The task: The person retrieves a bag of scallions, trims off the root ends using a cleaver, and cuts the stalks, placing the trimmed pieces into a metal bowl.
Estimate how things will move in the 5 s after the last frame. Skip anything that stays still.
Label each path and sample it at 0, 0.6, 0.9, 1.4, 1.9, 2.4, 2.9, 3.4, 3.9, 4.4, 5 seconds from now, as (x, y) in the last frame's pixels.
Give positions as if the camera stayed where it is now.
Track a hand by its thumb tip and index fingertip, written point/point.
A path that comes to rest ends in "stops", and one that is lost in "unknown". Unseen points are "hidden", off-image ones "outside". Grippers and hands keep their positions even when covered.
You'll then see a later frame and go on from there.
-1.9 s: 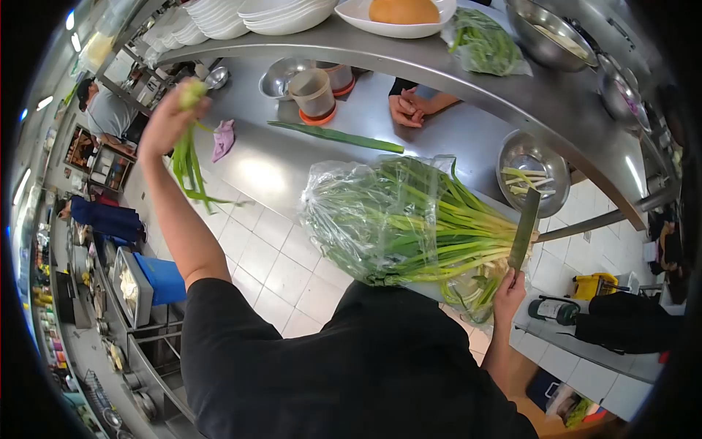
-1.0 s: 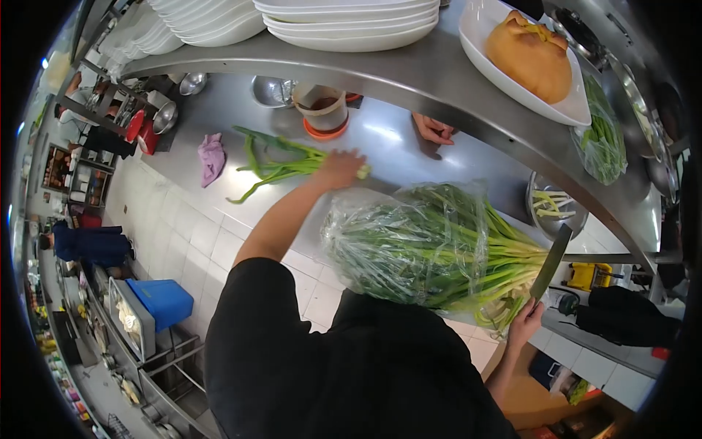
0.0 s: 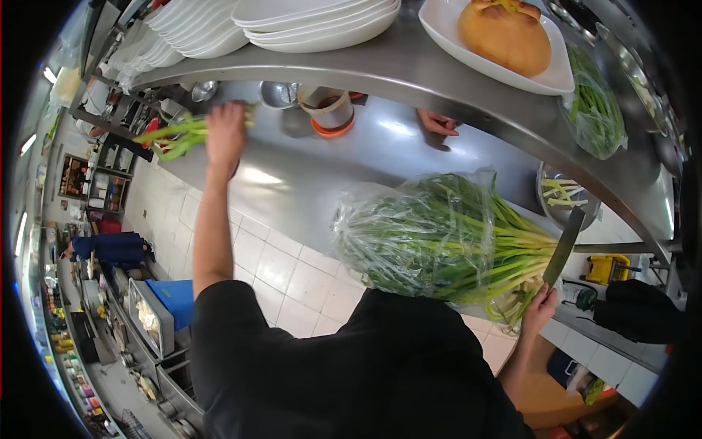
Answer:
steel cleaver: (564, 248) (564, 250) (568, 255) (570, 254) (557, 252) (550, 254) (547, 247) (549, 249) (549, 250) (546, 269) (565, 295)
small bunch of scallion greens: (189, 132) (291, 159) (297, 160) stops
left hand: (242, 123)/(243, 109) (335, 185)/(342, 159) (321, 188)/(339, 146) (266, 209)/(258, 209) (243, 164)/(240, 162) (262, 159)/(268, 156) (270, 159)/(270, 159) (259, 157)/(265, 151) (264, 161)/(266, 159) (280, 149)/(277, 142) (621, 289)/(624, 284)
right hand: (547, 285)/(543, 290) (546, 292)/(545, 294) (553, 295)/(554, 294) (558, 292)/(554, 297) (547, 293)/(545, 299) (541, 293)/(540, 298) (539, 286)/(539, 291) (541, 288)/(541, 293) (541, 290)/(540, 297) (537, 297)/(538, 300) (549, 324)/(547, 325)

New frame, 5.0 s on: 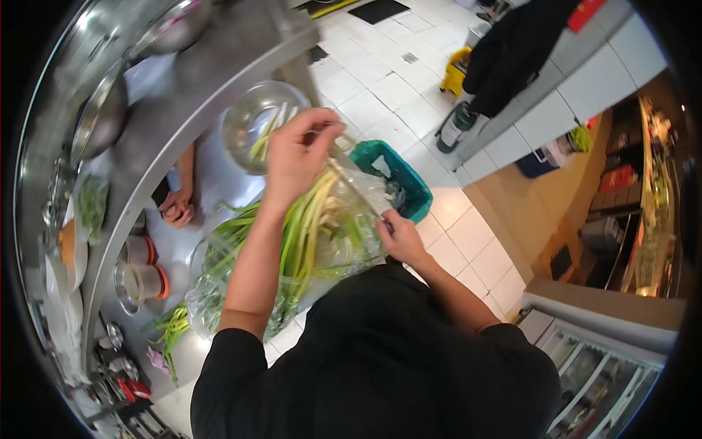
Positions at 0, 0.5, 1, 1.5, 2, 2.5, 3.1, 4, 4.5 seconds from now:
steel cleaver: (358, 187) (358, 189) (349, 173) (357, 170) (350, 172) (348, 175) (351, 175) (338, 179) (345, 173)
bunch of scallions: hidden hidden (297, 206) (291, 207) (275, 214) (290, 222) (294, 232) (293, 227) (285, 231)
left hand: (336, 128)/(335, 118) (345, 129)/(344, 124) (312, 234)/(287, 208) (297, 230)/(284, 211) (291, 233)/(286, 217) (298, 238)/(277, 209) (310, 250)/(277, 225) (309, 244)/(283, 225) (292, 235)/(284, 229)
right hand: (377, 223)/(382, 222) (385, 225)/(390, 226) (377, 210)/(383, 212) (384, 208)/(389, 211) (380, 209)/(385, 207) (375, 210)/(382, 210) (378, 211)/(383, 211) (363, 208)/(363, 196) (376, 208)/(375, 197)

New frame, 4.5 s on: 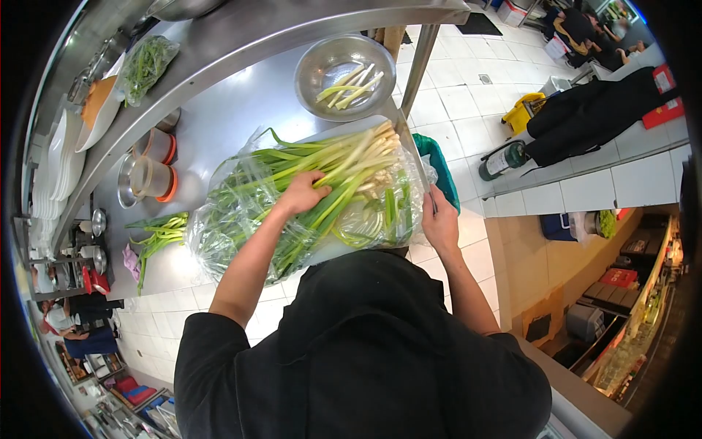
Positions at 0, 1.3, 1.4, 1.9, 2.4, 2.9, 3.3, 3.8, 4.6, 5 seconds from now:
steel cleaver: (412, 151) (350, 85) (352, 86) (349, 88) (352, 75) (343, 79) (356, 72) (358, 75) (355, 89) (351, 82)
bunch of scallions: (327, 181) (308, 97) (299, 92) (310, 101) (297, 103) (293, 115) (279, 118) (274, 116) (270, 118) (268, 122)
left hand: (333, 187)/(325, 179) (322, 91)/(308, 87) (318, 80)/(303, 76) (323, 97)/(310, 90) (320, 92)/(314, 92) (321, 78)/(316, 84) (308, 80)/(303, 88) (304, 76)/(301, 87) (310, 88)/(304, 96) (305, 90)/(300, 92)
right hand: (428, 196)/(430, 186) (379, 137)/(381, 129) (377, 135)/(379, 128) (379, 137)/(381, 130) (364, 105)/(369, 103) (352, 111)/(358, 109) (362, 104)/(369, 105) (365, 111)/(371, 112) (396, 113)/(397, 101) (382, 113)/(395, 103)

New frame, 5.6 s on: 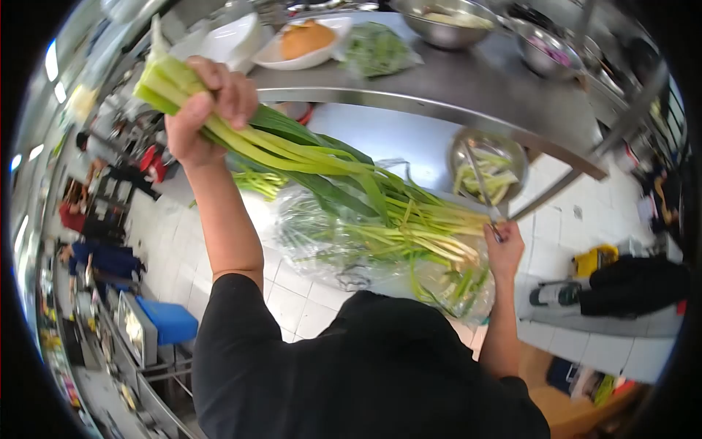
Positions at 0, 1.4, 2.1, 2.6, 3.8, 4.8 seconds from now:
steel cleaver: (480, 184) hidden (426, 235) stops
bunch of scallions: (274, 143) (254, 190) (293, 188) (298, 188) (217, 173) (227, 178)
pale scallion leaf: hidden hidden (355, 157) (358, 103) hidden hidden
left hand: (197, 111)/(213, 84) (217, 179)/(209, 158) (295, 154)/(283, 132) (302, 160)/(288, 130) (211, 179)/(212, 158) (255, 207)/(272, 174)
right hand: (488, 226)/(500, 232) (349, 189)/(344, 181) (381, 146)/(390, 143) (433, 83)/(438, 88) (504, 309)/(504, 309) (508, 271)/(514, 268)

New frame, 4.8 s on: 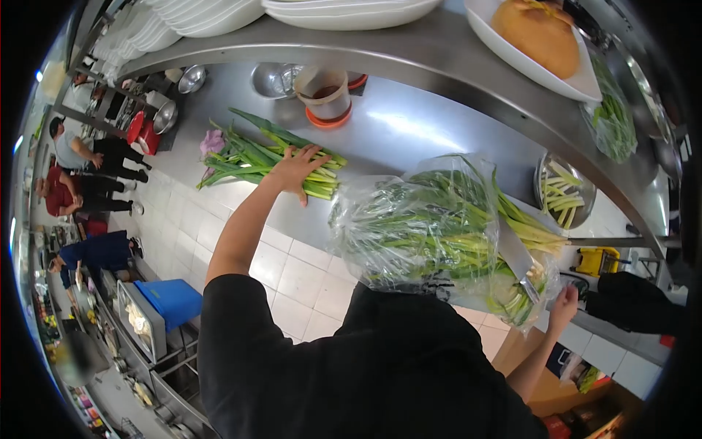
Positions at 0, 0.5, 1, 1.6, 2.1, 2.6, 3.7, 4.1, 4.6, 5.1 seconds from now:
steel cleaver: (514, 250) (510, 249) (555, 289) (571, 280) (576, 280) (577, 281) (571, 271) (575, 263) (596, 224) (591, 223)
bunch of scallions: (263, 165) (284, 164) (284, 172) stops
bunch of long leafy scallions: hidden (496, 211) (496, 211) (500, 216) (504, 213) (508, 209) (496, 215) (509, 199) (518, 177) (513, 179)
left hand: (301, 201)/(328, 157) (327, 183)/(344, 138) (521, 222)/(516, 211) (525, 245)/(533, 221) (532, 245)/(533, 221) (534, 247)/(540, 230) (521, 238)/(530, 226) (539, 230)/(542, 216) (551, 218)/(549, 205) (543, 217)/(542, 198)
right hand: (564, 289)/(567, 286) (518, 290)/(533, 277) (546, 309)/(553, 301) (554, 318)/(560, 318) (555, 317)/(558, 319) (555, 316)/(557, 317) (552, 309)/(553, 305) (556, 304)/(559, 301) (582, 268)/(582, 268) (578, 259)/(581, 256)

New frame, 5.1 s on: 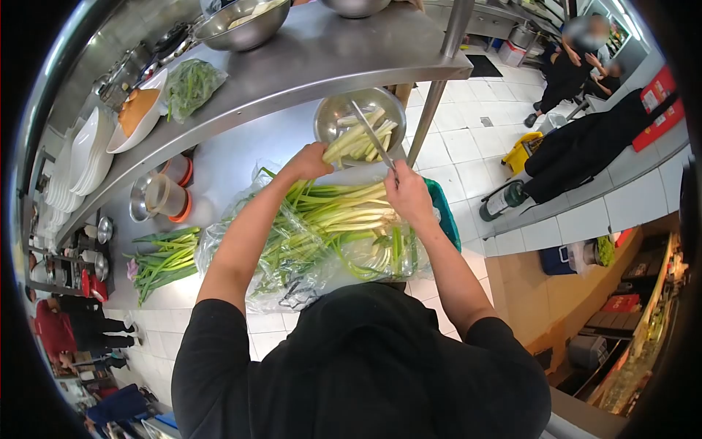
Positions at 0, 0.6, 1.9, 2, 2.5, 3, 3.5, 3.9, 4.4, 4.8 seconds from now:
steel cleaver: (372, 134) (345, 118) (355, 124) (363, 131) (345, 210) (351, 211) (358, 212) (365, 213) stops
bunch of long leafy scallions: (318, 160) (312, 172) (305, 147) (297, 154) (152, 227) (159, 266) (177, 241) (183, 225) (227, 202) (210, 207)
left hand: (333, 170)/(329, 156) (327, 185)/(326, 170) (336, 129)/(333, 117) (330, 132)/(325, 121) (72, 256)/(80, 253) (96, 280)/(106, 278) (107, 244)/(118, 245) (110, 240)/(119, 238) (128, 221)/(144, 221) (82, 234)/(106, 243)
right hand: (389, 174)/(395, 169) (359, 148)/(367, 137) (367, 148)/(371, 149) (375, 161)/(380, 159) (380, 237)/(388, 213) (271, 214)/(265, 207) (224, 221)/(231, 217) (288, 181)/(286, 172) (291, 227)/(289, 218) (443, 148)/(436, 149)

